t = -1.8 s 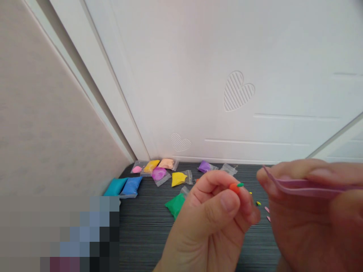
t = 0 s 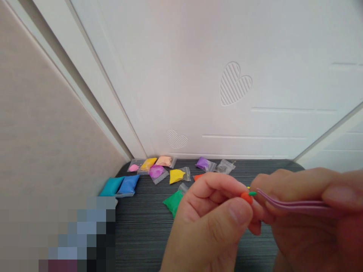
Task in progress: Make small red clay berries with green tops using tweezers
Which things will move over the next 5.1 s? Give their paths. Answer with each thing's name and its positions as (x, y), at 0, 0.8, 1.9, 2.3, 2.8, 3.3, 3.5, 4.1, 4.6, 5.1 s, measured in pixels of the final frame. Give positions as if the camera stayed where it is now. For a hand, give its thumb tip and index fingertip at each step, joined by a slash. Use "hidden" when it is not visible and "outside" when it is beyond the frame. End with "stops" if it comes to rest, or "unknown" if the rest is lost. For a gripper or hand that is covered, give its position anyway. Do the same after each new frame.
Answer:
pink curved tweezers: hidden hidden (322, 205) (339, 178) (330, 175) stops
small red clay berry: (247, 198) (248, 197) (246, 194) (226, 174) (220, 163) (217, 161) (218, 163) (216, 161) (221, 165) (223, 170)
tiny green clay top: (252, 193) (254, 193) (249, 189) (227, 170) (220, 160) (221, 159) (221, 162) (216, 160) (225, 163) (228, 168)
left hand: (250, 202)/(244, 194) (253, 200)/(251, 196) (248, 197)/(243, 189) (225, 178)/(223, 171) (214, 167)/(219, 163) (214, 166)/(220, 160) (216, 168)/(217, 161) (211, 162)/(219, 156) (218, 168)/(219, 160) (218, 170)/(220, 165)

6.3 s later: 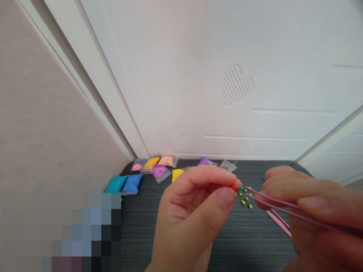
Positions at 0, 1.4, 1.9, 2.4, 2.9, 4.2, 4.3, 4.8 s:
pink curved tweezers: hidden (306, 207) (304, 205) (292, 220) (235, 239) (249, 236) (251, 234) (249, 233)
small red clay berry: (235, 187) (233, 185) (233, 184) (176, 149) (173, 150) hidden hidden hidden
tiny green clay top: (240, 189) (239, 187) (248, 187) (225, 201) (214, 229) (223, 224) (224, 221) (224, 221)
left hand: (234, 194)/(230, 182) (232, 186)/(232, 178) (231, 184)/(231, 176) (175, 152)/(174, 147) (172, 151)/(171, 151) (178, 181)/(181, 184) (173, 181)/(177, 180) (180, 183)/(184, 191)

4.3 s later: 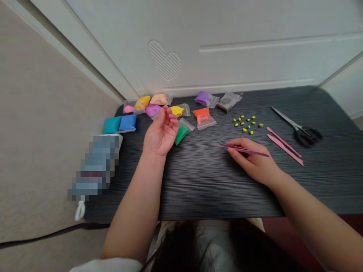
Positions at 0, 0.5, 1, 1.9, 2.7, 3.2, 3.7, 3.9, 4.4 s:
left hand: (163, 112)/(166, 108) (169, 110)/(175, 118) (182, 117)/(187, 114) (201, 130)/(202, 126) (212, 139)/(209, 140) (211, 140)/(210, 137) (216, 138)/(215, 137) (219, 141)/(217, 137) (219, 140)/(218, 140)

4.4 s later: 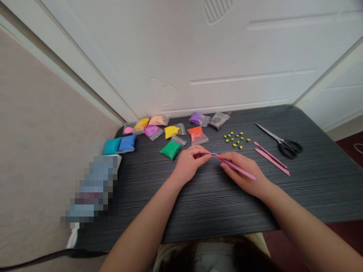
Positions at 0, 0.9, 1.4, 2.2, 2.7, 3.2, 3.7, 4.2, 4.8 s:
pink curved tweezers: (234, 166) (238, 162) (242, 156) (267, 142) (229, 154) stops
left hand: (212, 156)/(211, 156) (206, 154)/(205, 153) (212, 165)/(214, 165) (211, 164)/(212, 165) (203, 155)/(206, 154) (198, 150)/(200, 152) (195, 147)/(198, 150) (192, 144)/(195, 146) (190, 142)/(193, 145)
right hand: (224, 168)/(218, 159) (229, 163)/(222, 154) (233, 157)/(228, 150) (263, 142)/(249, 146) (229, 157)/(223, 151) (231, 155)/(228, 155) (218, 173)/(211, 166) stops

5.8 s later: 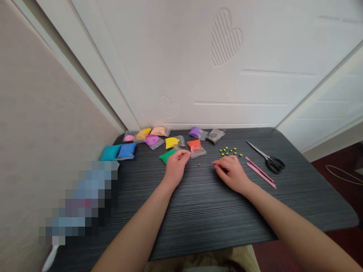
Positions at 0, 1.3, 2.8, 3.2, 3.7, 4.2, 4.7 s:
right hand: (218, 166)/(213, 165) (215, 174)/(213, 174) (213, 177)/(205, 174) (212, 179)/(204, 176) (212, 182)/(204, 178) stops

